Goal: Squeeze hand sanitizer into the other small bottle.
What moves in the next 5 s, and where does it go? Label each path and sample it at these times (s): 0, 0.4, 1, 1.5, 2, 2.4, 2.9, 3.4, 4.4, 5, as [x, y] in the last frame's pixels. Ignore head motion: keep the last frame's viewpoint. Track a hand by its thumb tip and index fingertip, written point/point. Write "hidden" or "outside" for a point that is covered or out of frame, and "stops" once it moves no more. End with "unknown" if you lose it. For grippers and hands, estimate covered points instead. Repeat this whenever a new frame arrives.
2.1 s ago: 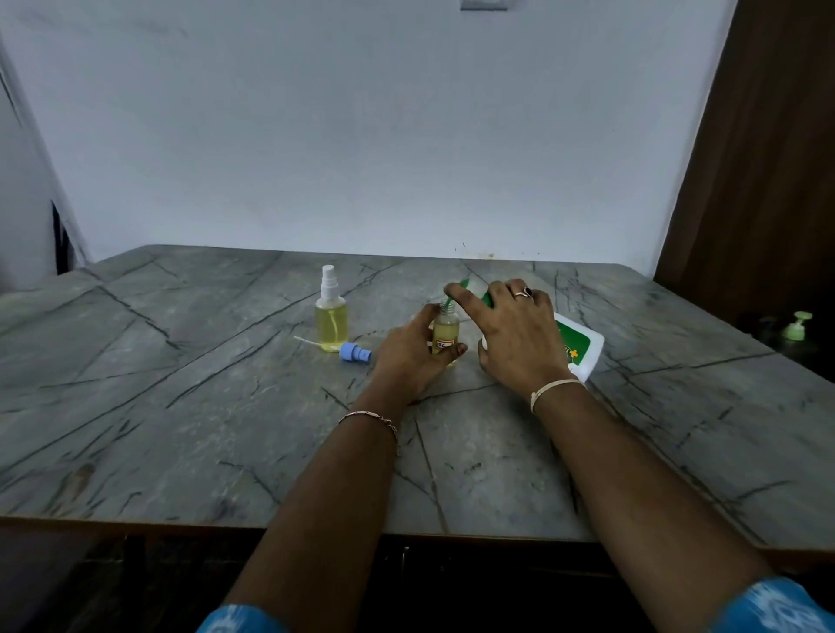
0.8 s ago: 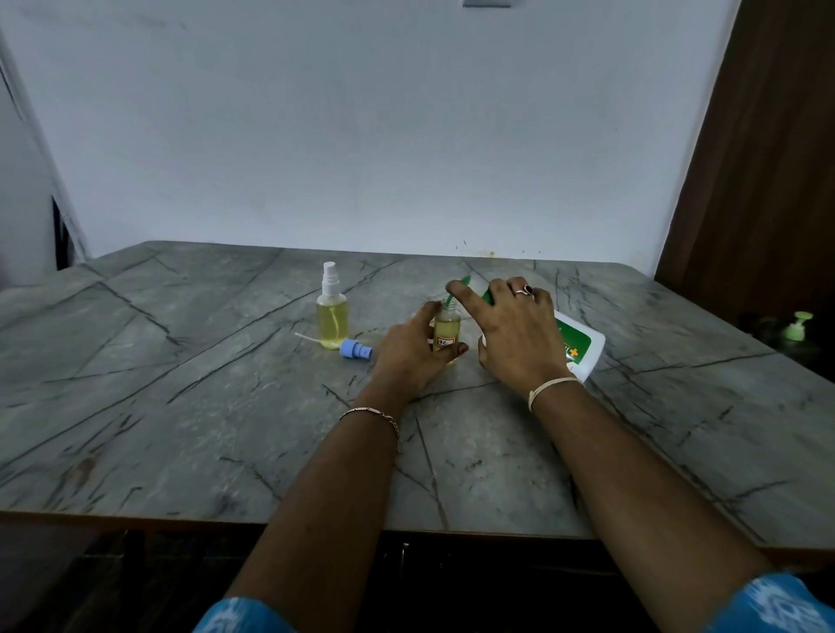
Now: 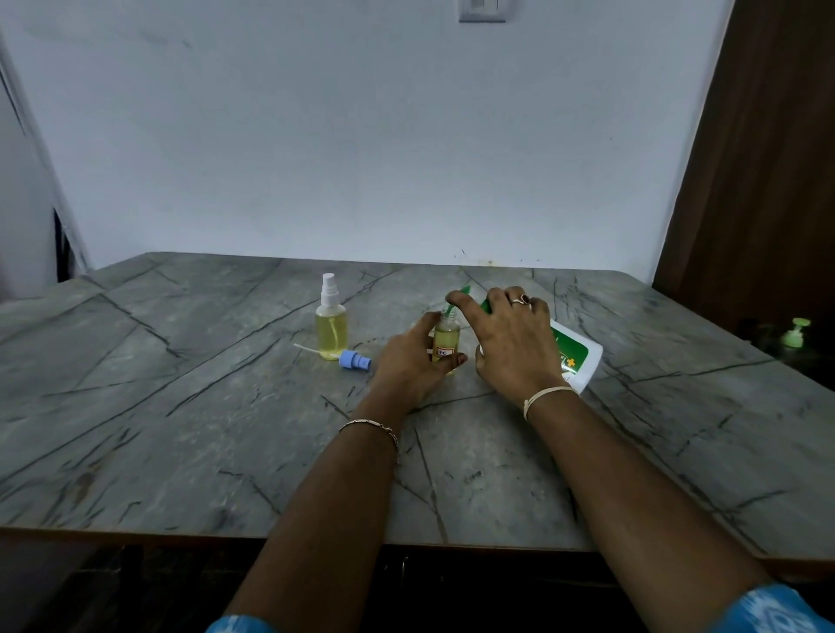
white sanitizer bottle with green pump: [551, 341] [550, 341] [548, 340] [547, 340] [548, 341] [549, 342] [549, 342] [551, 342] [553, 339] [536, 317]
right hand: [479, 345]/[456, 287] [483, 345]/[456, 288] [477, 344]/[455, 287] [474, 343]/[456, 286] [478, 343]/[457, 288] [479, 344]/[456, 286] [480, 347]/[457, 288] [482, 344]/[459, 284] [490, 332]/[480, 260] [515, 284]/[578, 239]

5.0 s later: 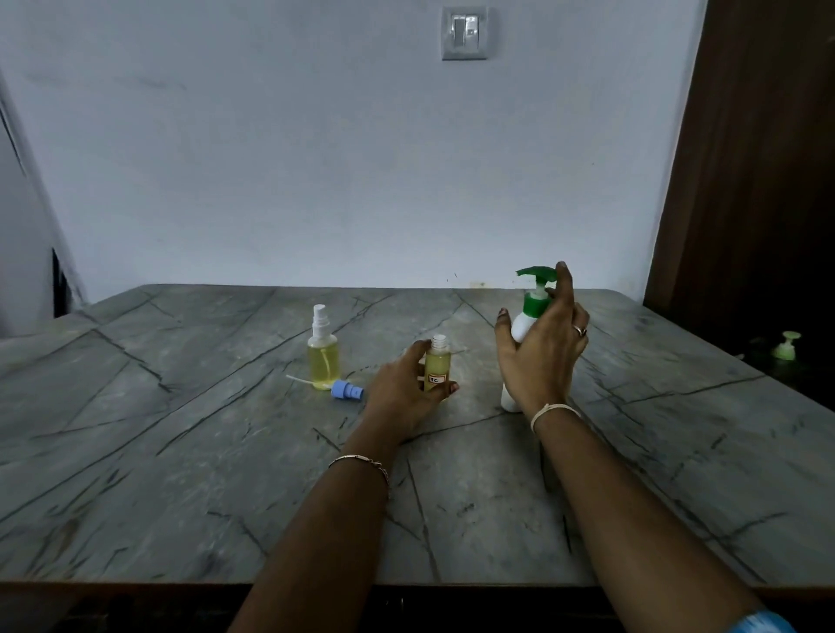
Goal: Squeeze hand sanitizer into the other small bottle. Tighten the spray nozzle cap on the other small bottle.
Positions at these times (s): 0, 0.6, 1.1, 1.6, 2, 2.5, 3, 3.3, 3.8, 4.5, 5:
small clear labelled bottle of yellow liquid: [437, 368] [437, 367] [437, 368] [397, 384] [324, 392] [310, 392] [335, 394] [362, 389] [381, 366] stops
blue spray nozzle cap with tube: [344, 390] [344, 390] [344, 390] [344, 390] [344, 390] [337, 391] [388, 368] [411, 339] [433, 297] [418, 286] [408, 286]
left hand: [459, 380]/[432, 336] [458, 382]/[434, 351] [455, 384]/[435, 362] [419, 406]/[399, 385] [347, 413]/[334, 392] [329, 414]/[311, 384] [358, 410]/[335, 385] [380, 403]/[357, 379] [398, 381]/[376, 356] stops
right hand: [503, 311]/[562, 266] [486, 323]/[552, 276] [479, 332]/[490, 278] [427, 359]/[417, 328] [360, 403]/[367, 377] [336, 393]/[347, 378] [379, 373]/[387, 360] [403, 350]/[410, 335] [427, 298]/[426, 296] [422, 291]/[436, 259] [413, 290]/[421, 262]

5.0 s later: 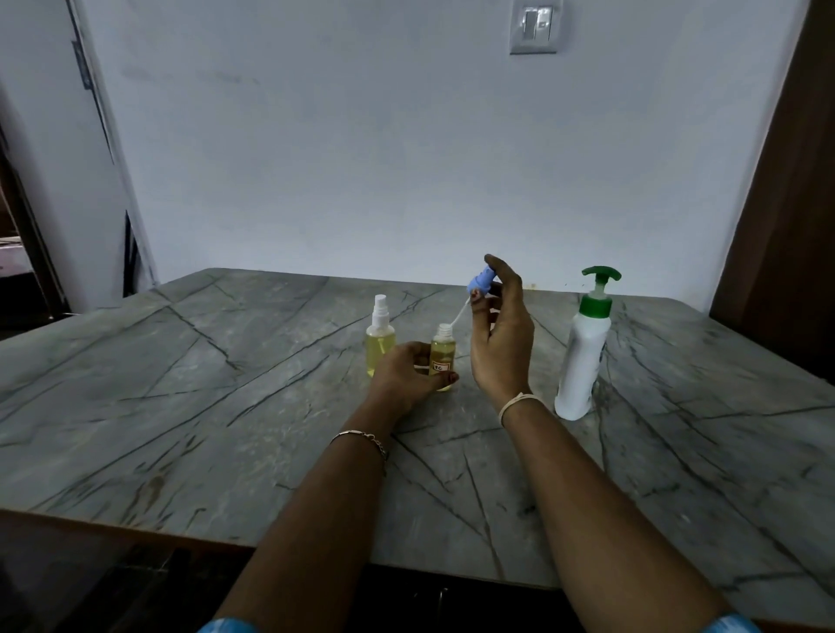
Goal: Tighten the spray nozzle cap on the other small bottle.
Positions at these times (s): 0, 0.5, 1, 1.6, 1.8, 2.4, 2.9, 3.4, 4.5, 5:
blue spray nozzle cap with tube: [480, 282] [447, 317] [446, 325] stops
left hand: [457, 375]/[438, 350] [462, 373]/[446, 357] [462, 371]/[447, 349] [466, 373]/[443, 344] [464, 373]/[442, 343] [466, 373]/[448, 346] [466, 372]/[452, 352] [465, 372]/[453, 359] [460, 379]/[454, 365] [464, 380]/[460, 371]
right hand: [480, 287]/[490, 258] [449, 315]/[445, 292] [452, 321]/[443, 301] [483, 307]/[460, 306] [489, 310]/[468, 306] [469, 319]/[457, 313] [468, 318]/[455, 312] [450, 326]/[453, 312] [438, 331]/[451, 322] [442, 332]/[446, 325]

